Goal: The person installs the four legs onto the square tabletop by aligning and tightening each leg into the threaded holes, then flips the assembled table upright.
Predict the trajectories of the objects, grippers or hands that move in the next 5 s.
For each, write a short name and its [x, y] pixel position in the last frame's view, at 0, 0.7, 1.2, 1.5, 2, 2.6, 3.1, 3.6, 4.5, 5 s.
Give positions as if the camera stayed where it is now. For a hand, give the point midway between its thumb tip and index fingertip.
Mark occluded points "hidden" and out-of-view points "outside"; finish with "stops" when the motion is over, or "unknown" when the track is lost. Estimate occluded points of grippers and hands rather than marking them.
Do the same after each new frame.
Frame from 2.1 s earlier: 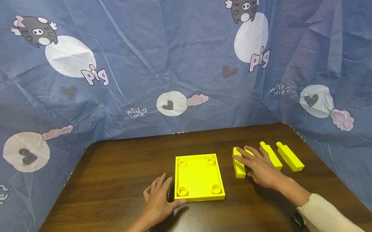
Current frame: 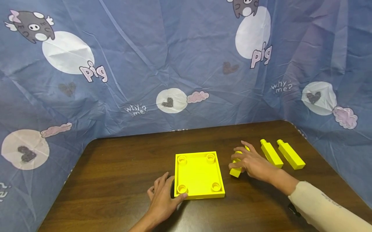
yellow square table leg: [237, 166] [235, 157] [230, 153] [225, 151] [219, 149] [211, 148] [204, 147] [195, 147] [184, 147] [180, 151]
right hand: [232, 164] [230, 154] [226, 151] [223, 148] [217, 143] [211, 141] [204, 140] [195, 138] [184, 139] [180, 141]

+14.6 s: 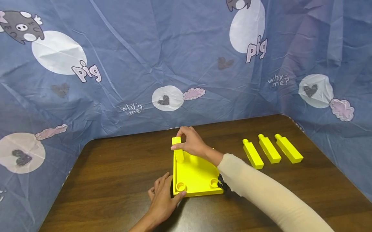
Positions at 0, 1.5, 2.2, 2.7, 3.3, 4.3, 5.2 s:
right hand: [174, 142] [173, 140] [181, 135] [197, 135] [217, 139] [241, 144] [253, 153]

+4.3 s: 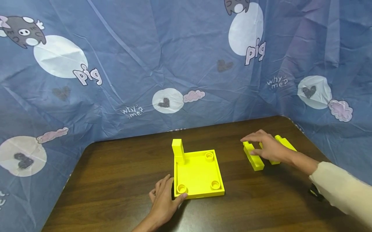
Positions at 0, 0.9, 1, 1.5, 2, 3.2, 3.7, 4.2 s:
yellow square table leg: [253, 157] [253, 157] [253, 157] [254, 156] [253, 156] [244, 156] [240, 149] [234, 143]
right hand: [241, 145] [253, 154] [253, 156] [253, 159] [251, 160] [239, 152] [238, 144] [235, 135]

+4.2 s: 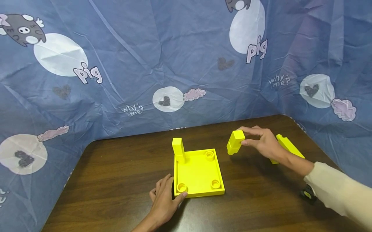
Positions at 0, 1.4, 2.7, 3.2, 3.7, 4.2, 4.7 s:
yellow square table leg: [235, 142] [214, 139] [210, 144] stops
right hand: [235, 134] [214, 131] [208, 134] [208, 136] [205, 136] [205, 136] [202, 134]

